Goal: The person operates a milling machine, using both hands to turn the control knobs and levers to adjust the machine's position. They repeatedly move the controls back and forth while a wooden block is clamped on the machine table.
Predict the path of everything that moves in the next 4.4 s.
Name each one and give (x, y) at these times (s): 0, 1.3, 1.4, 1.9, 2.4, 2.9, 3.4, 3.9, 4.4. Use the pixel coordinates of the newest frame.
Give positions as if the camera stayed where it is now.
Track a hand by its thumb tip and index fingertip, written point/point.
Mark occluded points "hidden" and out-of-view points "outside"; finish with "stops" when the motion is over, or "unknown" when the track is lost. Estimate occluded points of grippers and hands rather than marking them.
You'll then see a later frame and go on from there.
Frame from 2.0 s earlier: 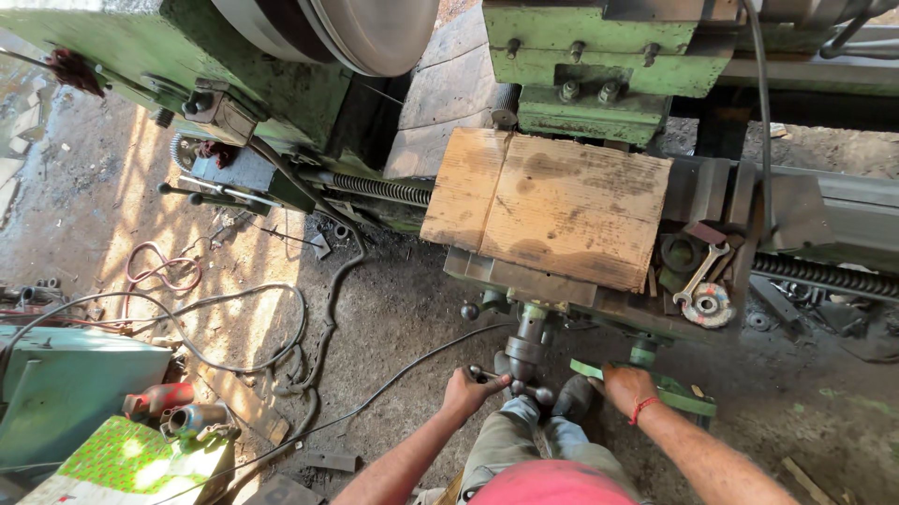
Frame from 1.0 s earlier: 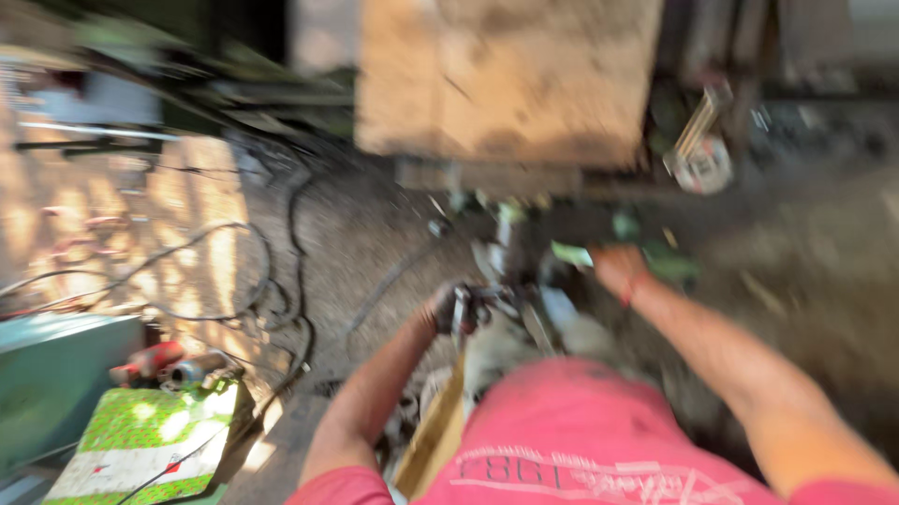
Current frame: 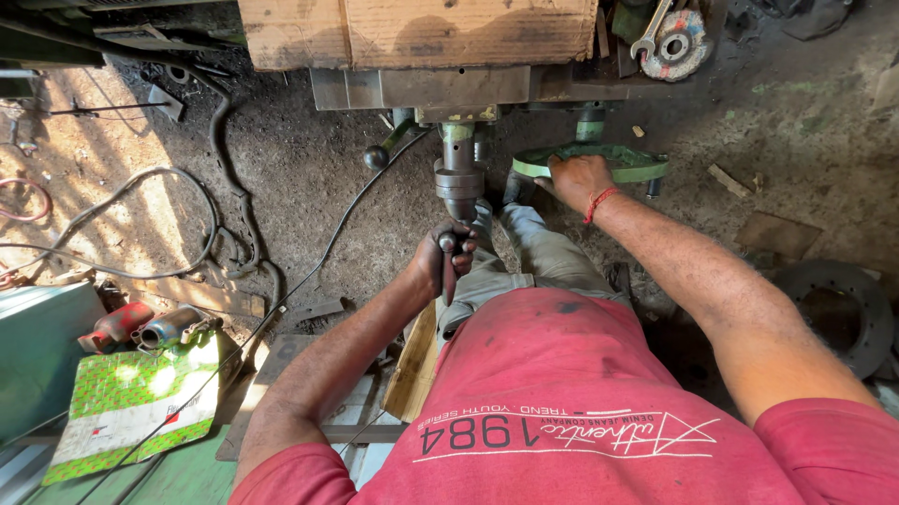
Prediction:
steel ball crank handle: (455, 234) (461, 222) (464, 222) (460, 224) (458, 223) (465, 221) (490, 217) (534, 233) (508, 208)
green handwheel: (590, 164) (586, 177) (587, 178) (588, 178) (583, 180) (580, 180) (580, 186) (619, 213) (583, 198)
left hand: (461, 227)/(467, 235) (474, 213)/(490, 227) (476, 211)/(490, 226) (515, 211)/(489, 221) (509, 211)/(499, 213) (504, 205)/(498, 222) (525, 218)/(509, 217) (550, 237)/(540, 236) (521, 215)/(508, 210)
right hand: (539, 182)/(559, 164) (532, 185)/(551, 169) (534, 186)/(551, 167) (536, 187)/(556, 169) (534, 189)/(555, 168) (534, 190)/(553, 170) (563, 201)/(592, 192) (602, 224)/(631, 199) (564, 207)/(593, 192)

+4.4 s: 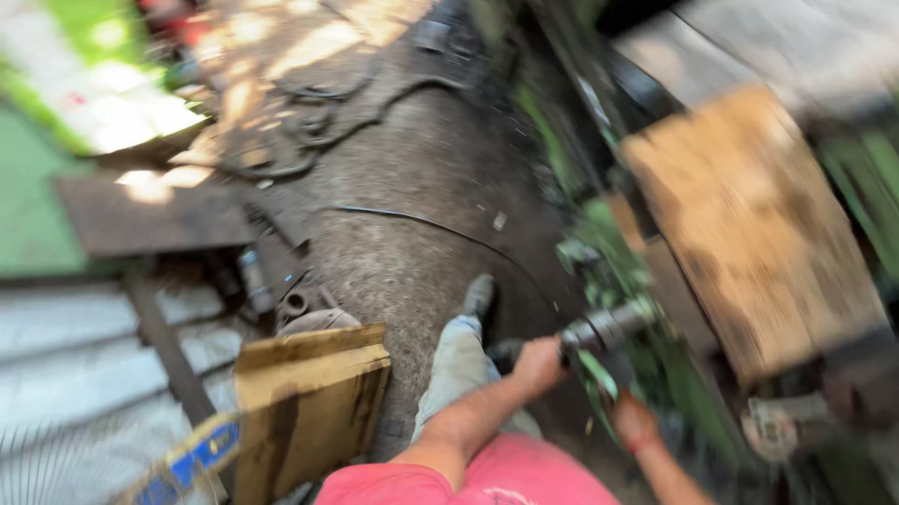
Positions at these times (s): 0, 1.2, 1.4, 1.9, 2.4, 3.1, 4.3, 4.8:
steel ball crank handle: (565, 349) (564, 316) (561, 316) (529, 335) (539, 334) (560, 339) (540, 333) (548, 336)
green handwheel: (607, 393) (633, 397) (632, 397) (621, 395) (628, 392) (632, 395) (623, 388) (628, 382)
left hand: (568, 363)/(562, 350) (585, 341)/(563, 322) (579, 339)/(557, 317) (534, 327)/(529, 313) (547, 326)/(522, 302) (560, 329)/(533, 312) (552, 327)/(547, 334) (556, 334)/(554, 341)
right hand: (594, 386)/(613, 395) (595, 363)/(611, 368) (594, 362)/(611, 368) (583, 365)/(601, 369) (591, 361)/(608, 365) (595, 363)/(611, 369) (587, 360)/(601, 367) (591, 355)/(606, 360)

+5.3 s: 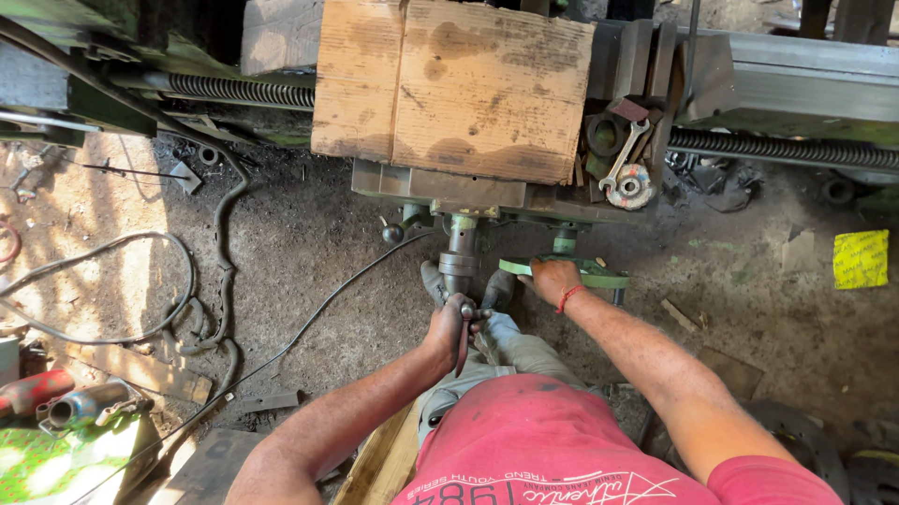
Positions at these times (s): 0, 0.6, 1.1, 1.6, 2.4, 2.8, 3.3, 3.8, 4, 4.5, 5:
steel ball crank handle: (464, 309) (465, 304) (465, 304) (462, 301) (462, 305) (463, 304) (462, 307) (461, 312) (453, 304) (456, 289) (456, 285)
left hand: (464, 300)/(466, 312) (478, 297)/(489, 313) (488, 293)/(490, 313) (510, 295)/(488, 301) (504, 295)/(495, 304) (497, 292)/(491, 308) (486, 294)/(479, 306) (461, 288)/(471, 294) (483, 286)/(477, 289) (482, 286)/(462, 280) (483, 281)/(459, 272)

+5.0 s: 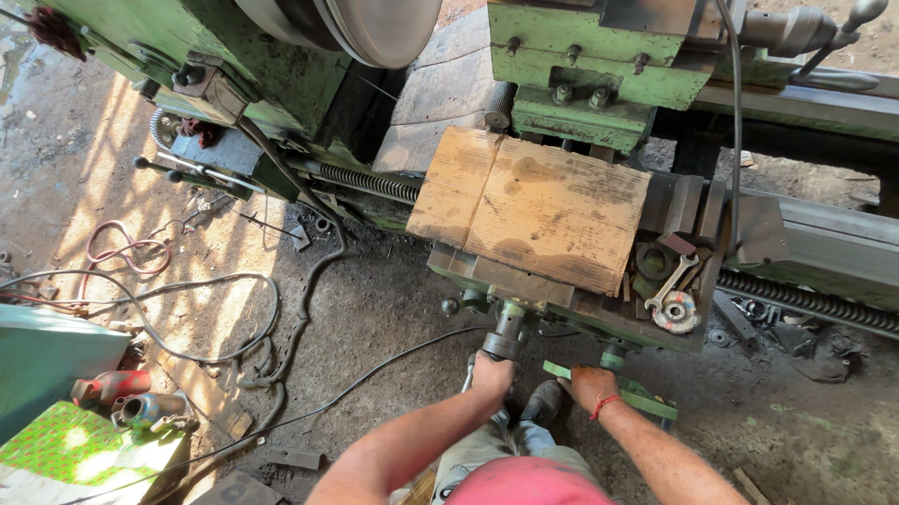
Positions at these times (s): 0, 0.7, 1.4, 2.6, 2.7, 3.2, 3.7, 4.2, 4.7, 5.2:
steel ball crank handle: (493, 366) (497, 382) (496, 381) (491, 377) (491, 376) (483, 375) (486, 389) (505, 396) (505, 385) (501, 382)
green handwheel: (610, 390) (615, 387) (612, 388) (603, 376) (602, 375) (596, 373) (600, 385) (606, 386) stops
left hand: (519, 367)/(498, 356) (495, 379)/(479, 368) (490, 375)/(461, 371) (477, 363)/(499, 381) (478, 363)/(499, 380) (486, 365)/(490, 379) (492, 379)/(497, 388) (503, 381)/(510, 390) (512, 383)/(511, 390) (520, 381)/(528, 398)
right hand: (558, 381)/(576, 378) (561, 378)/(579, 375) (560, 377)/(578, 374) (557, 372)/(552, 357) stops

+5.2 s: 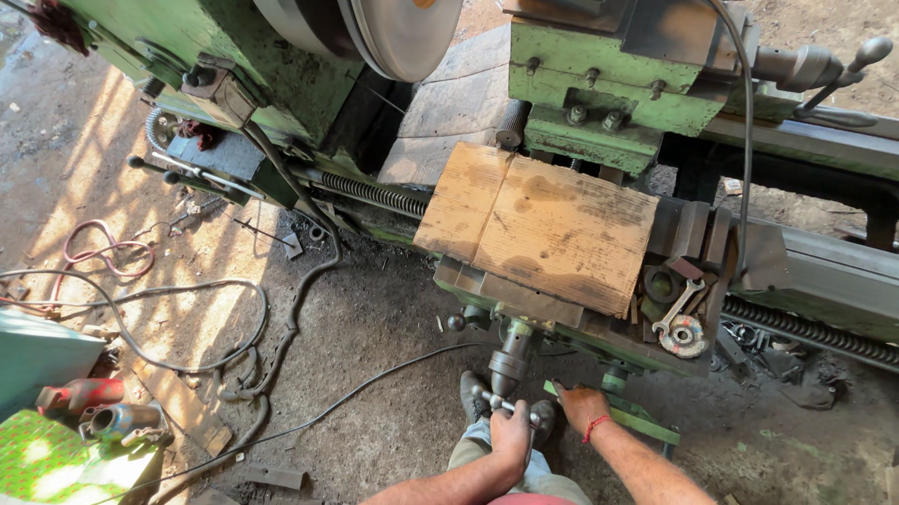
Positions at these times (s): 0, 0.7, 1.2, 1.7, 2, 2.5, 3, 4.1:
steel ball crank handle: (503, 404) (501, 409) (499, 412) (497, 417) (496, 422) (483, 413) (483, 407) (490, 411)
left hand: (522, 404)/(530, 422) (547, 414)/(528, 413) (542, 412)/(532, 425) (524, 409)/(515, 421) (519, 434)/(510, 433) (507, 402)/(504, 405) (506, 403)/(495, 403) (496, 411)/(486, 390)

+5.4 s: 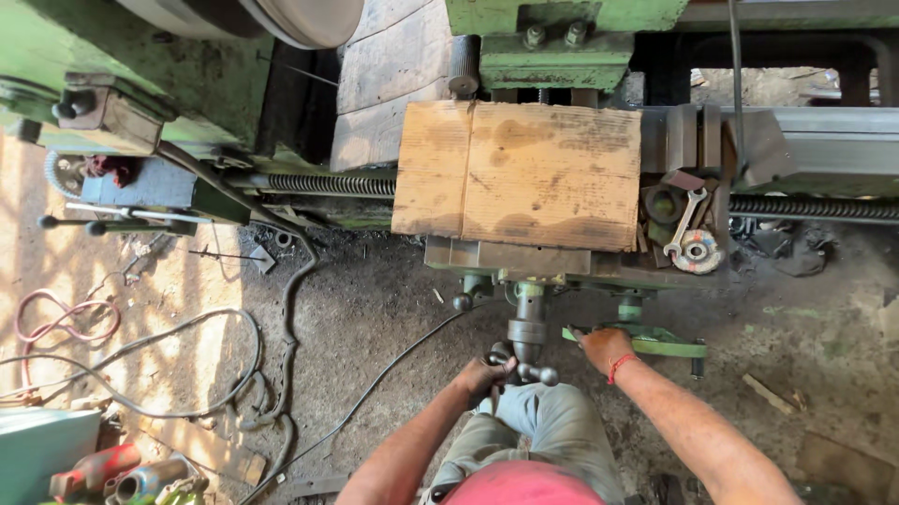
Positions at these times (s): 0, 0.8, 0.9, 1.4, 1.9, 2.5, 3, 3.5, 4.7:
steel ball crank handle: (523, 370) (521, 363) (520, 367) (500, 358) (515, 352) (509, 359) (492, 395) (499, 400) (507, 403)
green handwheel: (635, 341) (637, 339) (633, 338) (620, 332) (620, 324) (619, 333) (616, 352) (622, 356) (628, 379)
left hand: (516, 361)/(510, 368) (502, 356)/(492, 370) (491, 351)/(499, 374) (487, 350)/(503, 364) (504, 343)/(511, 351) (499, 354)/(506, 361) (493, 388)/(500, 394) (507, 395)/(510, 401) (516, 396)/(525, 407)
right hand: (588, 339)/(569, 326) (583, 338)/(570, 322) (582, 335)/(567, 321) (556, 325)/(563, 319) (554, 319)/(553, 315) (545, 322)/(549, 323) (552, 350)/(552, 347) (553, 354)/(558, 353) (561, 371)/(553, 360)

